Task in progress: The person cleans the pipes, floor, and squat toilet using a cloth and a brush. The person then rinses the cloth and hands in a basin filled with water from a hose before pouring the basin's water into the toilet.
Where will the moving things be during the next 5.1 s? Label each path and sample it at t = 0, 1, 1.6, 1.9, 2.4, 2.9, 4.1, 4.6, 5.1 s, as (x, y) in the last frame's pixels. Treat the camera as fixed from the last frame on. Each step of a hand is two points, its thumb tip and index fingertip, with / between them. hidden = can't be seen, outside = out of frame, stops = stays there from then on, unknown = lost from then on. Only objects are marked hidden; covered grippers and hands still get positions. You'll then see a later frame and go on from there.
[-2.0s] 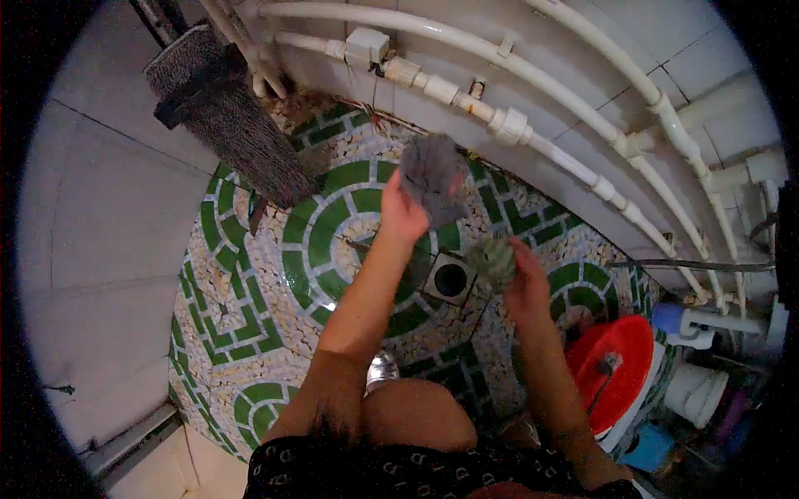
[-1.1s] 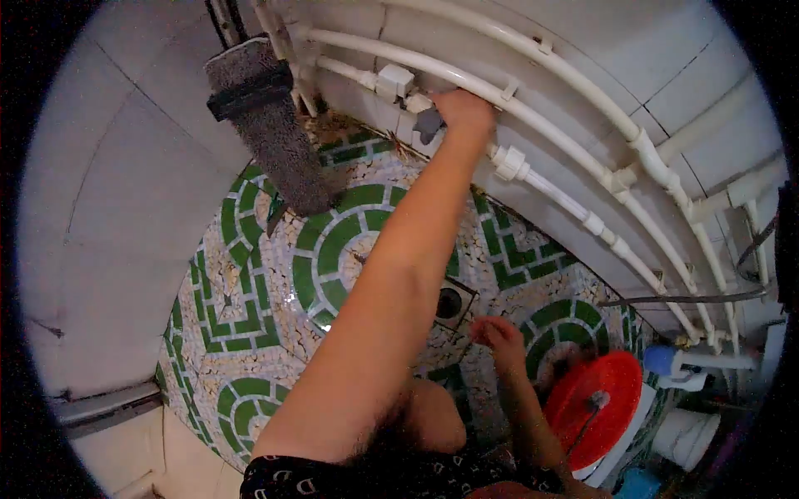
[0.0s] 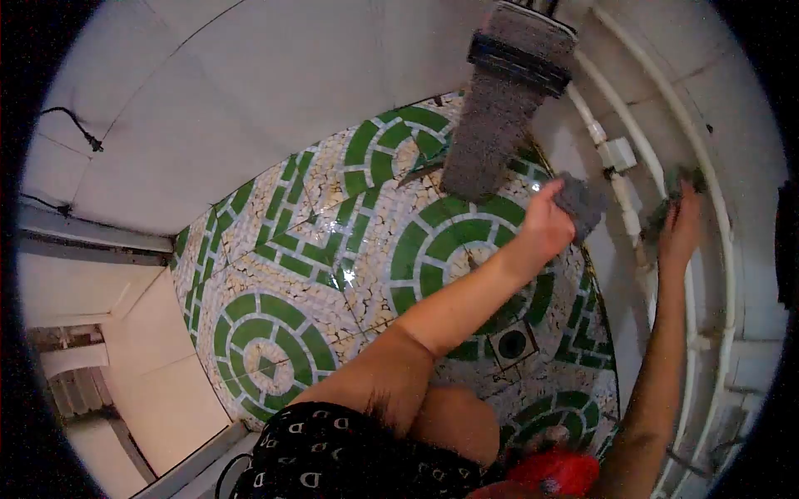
gray cloth: (582, 203) (569, 245) (598, 413) (572, 495) (542, 474) (547, 475) (551, 463) (533, 470) (542, 474)
green cloth: (672, 203) (662, 227) (580, 468) outside (535, 484) (537, 483) (543, 476) (537, 477) (548, 479)
toilet brush: outside outside outside outside (507, 486) outside outside outside outside
left hand: (561, 178)/(576, 177) (555, 221)/(571, 222) (600, 410)/(608, 403) (567, 496)/(578, 494) (527, 473)/(542, 473) (539, 471)/(553, 468) (520, 474)/(540, 477) (530, 472)/(541, 464) (552, 473)/(551, 468)
right hand: (677, 201)/(683, 179) (673, 233)/(673, 204) (585, 476)/(595, 464) outside (503, 492)/(517, 491) outside outside outside outside

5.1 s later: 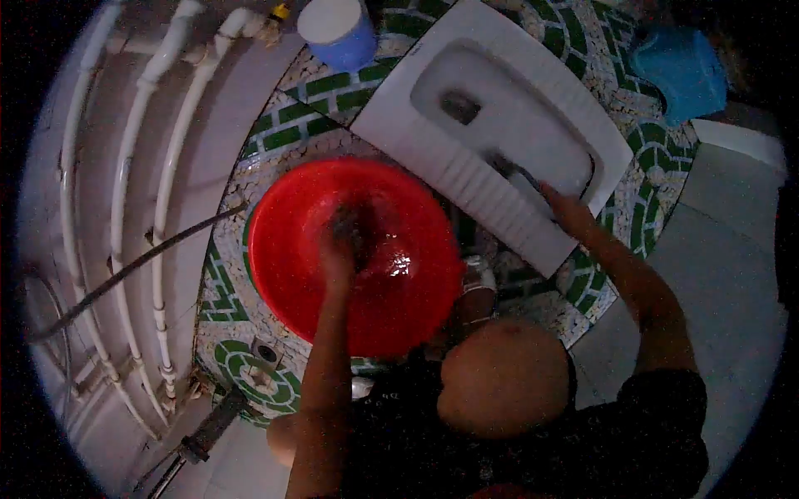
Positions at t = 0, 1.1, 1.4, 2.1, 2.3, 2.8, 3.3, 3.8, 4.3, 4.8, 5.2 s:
gray cloth: (350, 237) (347, 246) (341, 260) hidden hidden hidden hidden hidden (344, 258) (336, 243) (349, 200)
green cloth: (351, 223) (352, 235) (345, 246) (355, 243) (346, 252) (329, 274) (325, 284) (301, 267) (337, 241) (360, 237) (392, 231)
toilet brush: (531, 180) (503, 187) (510, 186) (497, 152) (532, 120) hidden hidden hidden hidden hidden hidden
red plastic basin: (355, 257) (355, 257) (355, 257) (355, 257) (355, 257) (355, 257) (355, 257) (355, 257) (355, 257) (362, 245) (392, 192)
left hand: (338, 228)/(343, 214) (336, 219)/(342, 214) (326, 229)/(332, 223) (342, 227)/(346, 215) (330, 243)/(349, 231) (324, 266)/(325, 255) (318, 278)/(327, 265) (291, 272)/(292, 248) (324, 261)/(318, 240) (309, 274)/(309, 257) (328, 271)/(323, 231)
right hand: (550, 199)/(538, 180) (514, 211)/(507, 191) (521, 219)/(516, 202) (505, 175)/(497, 156) (539, 127)/(524, 132) unknown

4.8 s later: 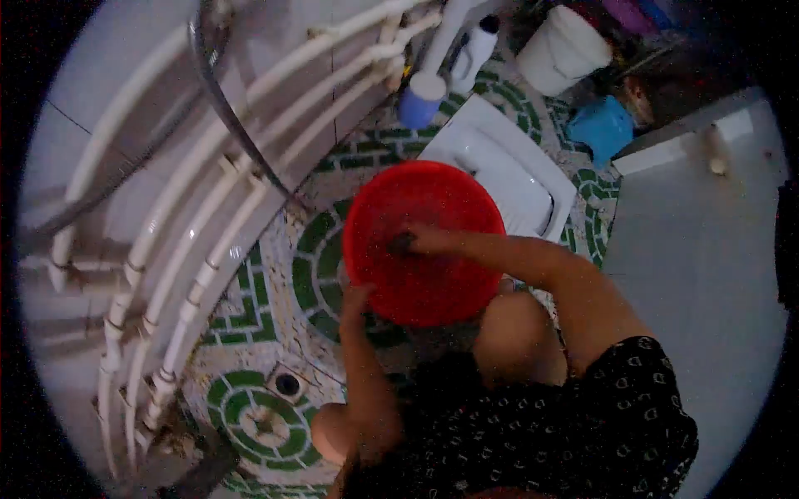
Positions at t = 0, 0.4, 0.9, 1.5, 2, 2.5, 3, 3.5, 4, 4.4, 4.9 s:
gray cloth: (399, 245) (465, 172) (485, 145) (533, 95) outside outside outside outside outside outside outside
green cloth: (439, 222) (481, 198) (496, 162) hidden hidden hidden hidden hidden hidden hidden hidden
red plastic basin: (424, 242) (466, 187) (470, 161) hidden hidden hidden hidden hidden hidden hidden (499, 129)
left hand: (370, 273)/(359, 267) (412, 248)/(398, 227) (443, 218)/(433, 212) unknown
right hand: (407, 253)/(393, 247) (461, 188)/(449, 174) (482, 138)/(475, 143) (535, 84)/(525, 84) outside outside outside outside outside outside outside

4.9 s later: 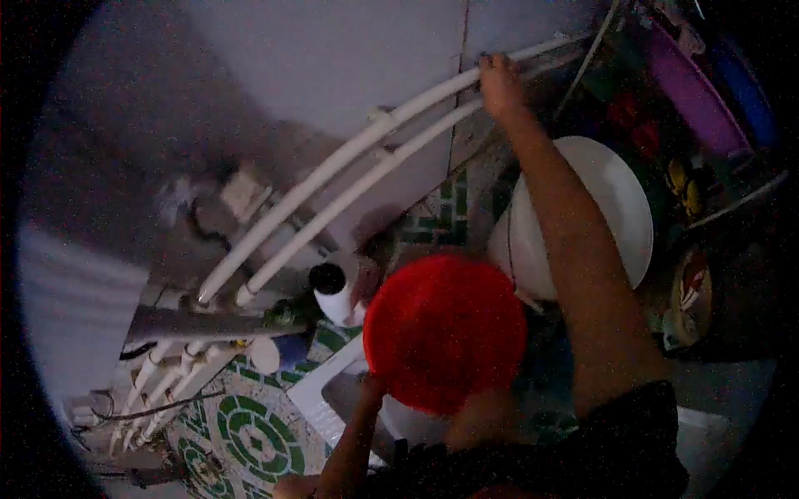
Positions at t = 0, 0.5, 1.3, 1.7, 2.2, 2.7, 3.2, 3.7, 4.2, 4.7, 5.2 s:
gray cloth: (497, 62) (422, 218) (433, 339) (429, 313) (475, 302) (364, 172) (362, 172) (413, 135) (449, 107) (525, 77) (551, 67)
green cloth: hidden hidden hidden (434, 325) (445, 323) (243, 271) (268, 252) (306, 223) (357, 183) (364, 186) (355, 188)
left hand: (390, 372)/(389, 370) (395, 365)/(397, 359) (403, 336)/(377, 326) (416, 311)/(438, 311) (446, 326)/(449, 319) (262, 287)/(248, 271) (279, 269)/(272, 255) (306, 248)/(311, 222) (357, 195)/(351, 167) (362, 200)/(358, 180) (356, 206)/(351, 187)
right hand: (490, 80)/(483, 63) (426, 227)/(423, 201) (443, 327)/(434, 320) (434, 314)/(433, 309) (479, 284)/(479, 282) (356, 208)/(360, 183) (357, 185)/(370, 181) (415, 159)/(413, 127) (446, 120)/(433, 103) (526, 82)/(520, 66) (547, 75)/(542, 61)

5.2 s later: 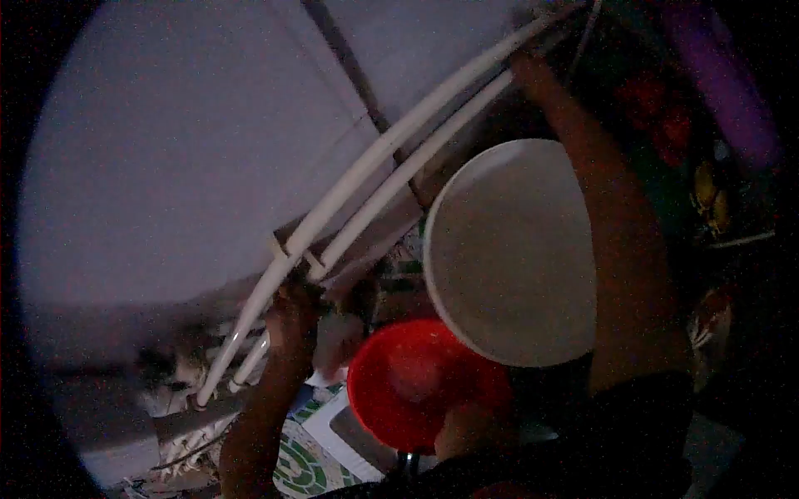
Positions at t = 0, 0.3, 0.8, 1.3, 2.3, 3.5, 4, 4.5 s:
gray cloth: (521, 59) (438, 126) (329, 349) hidden hidden (418, 171) (552, 70) (518, 42)
green cloth: (298, 287) (301, 286) (300, 299) (298, 289) (283, 307) (281, 353) (290, 378) (285, 329)
white plastic bucket: (524, 252) (524, 252) (524, 252) (507, 204) (585, 171) stops
left hand: (303, 306)/(293, 287) (306, 300)/(292, 286) (306, 301)/(280, 290) (305, 299)/(285, 286) (283, 311)/(268, 298) (288, 363)/(271, 349) (298, 381)/(281, 371) (289, 344)/(279, 323)
right hand: (517, 70)/(507, 51) (449, 142)/(433, 128) (354, 362)/(348, 353) (440, 296)/(438, 270) (555, 367)/(558, 361) (436, 207)/(413, 176) (530, 94)/(534, 71) (507, 61)/(509, 33)

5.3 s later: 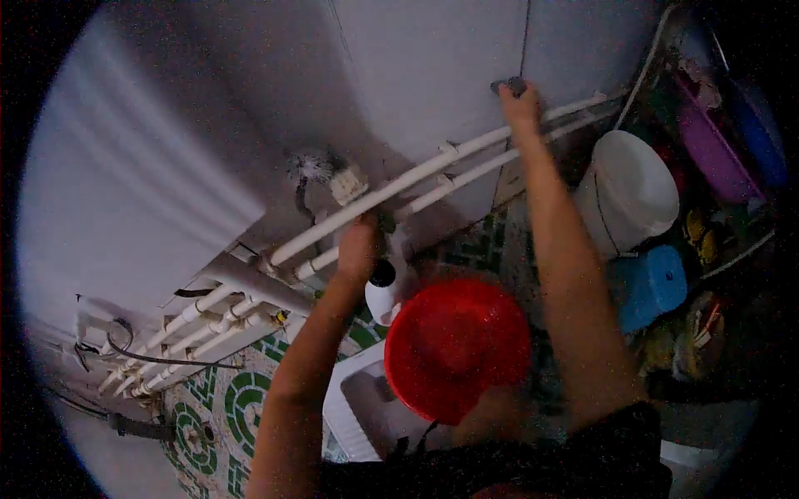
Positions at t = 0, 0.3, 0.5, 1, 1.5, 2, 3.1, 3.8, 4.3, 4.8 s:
gray cloth: (509, 87) (460, 59) (487, 45) (412, 182) (425, 195) (499, 230) (475, 222) (475, 266) (412, 241) (455, 307)
green cloth: (378, 221) (389, 268) (387, 281) (290, 237) (307, 244) (375, 320) hidden (429, 275) (370, 271) (373, 337)
white bottle with black cap: (387, 288) (387, 288) (387, 288) (387, 288) (387, 288) (387, 286) (406, 271) (465, 241) stops
left hand: (374, 234)/(374, 223) (371, 269)/(375, 268) (367, 274)/(376, 270) (291, 249)/(283, 236) (302, 256)/(296, 235) (385, 323)/(365, 306) (396, 308)/(384, 284) (426, 271)/(423, 263) (374, 261)/(369, 254) (361, 326)/(369, 327)
right hand: (494, 88)/(516, 76) (437, 81)/(461, 53) (441, 70)/(453, 40) (405, 197)/(393, 182) (420, 207)/(416, 192) (502, 231)/(507, 225) (469, 190)/(484, 178) (471, 262)/(473, 242) (404, 235)/(406, 222) (467, 308)/(455, 298)

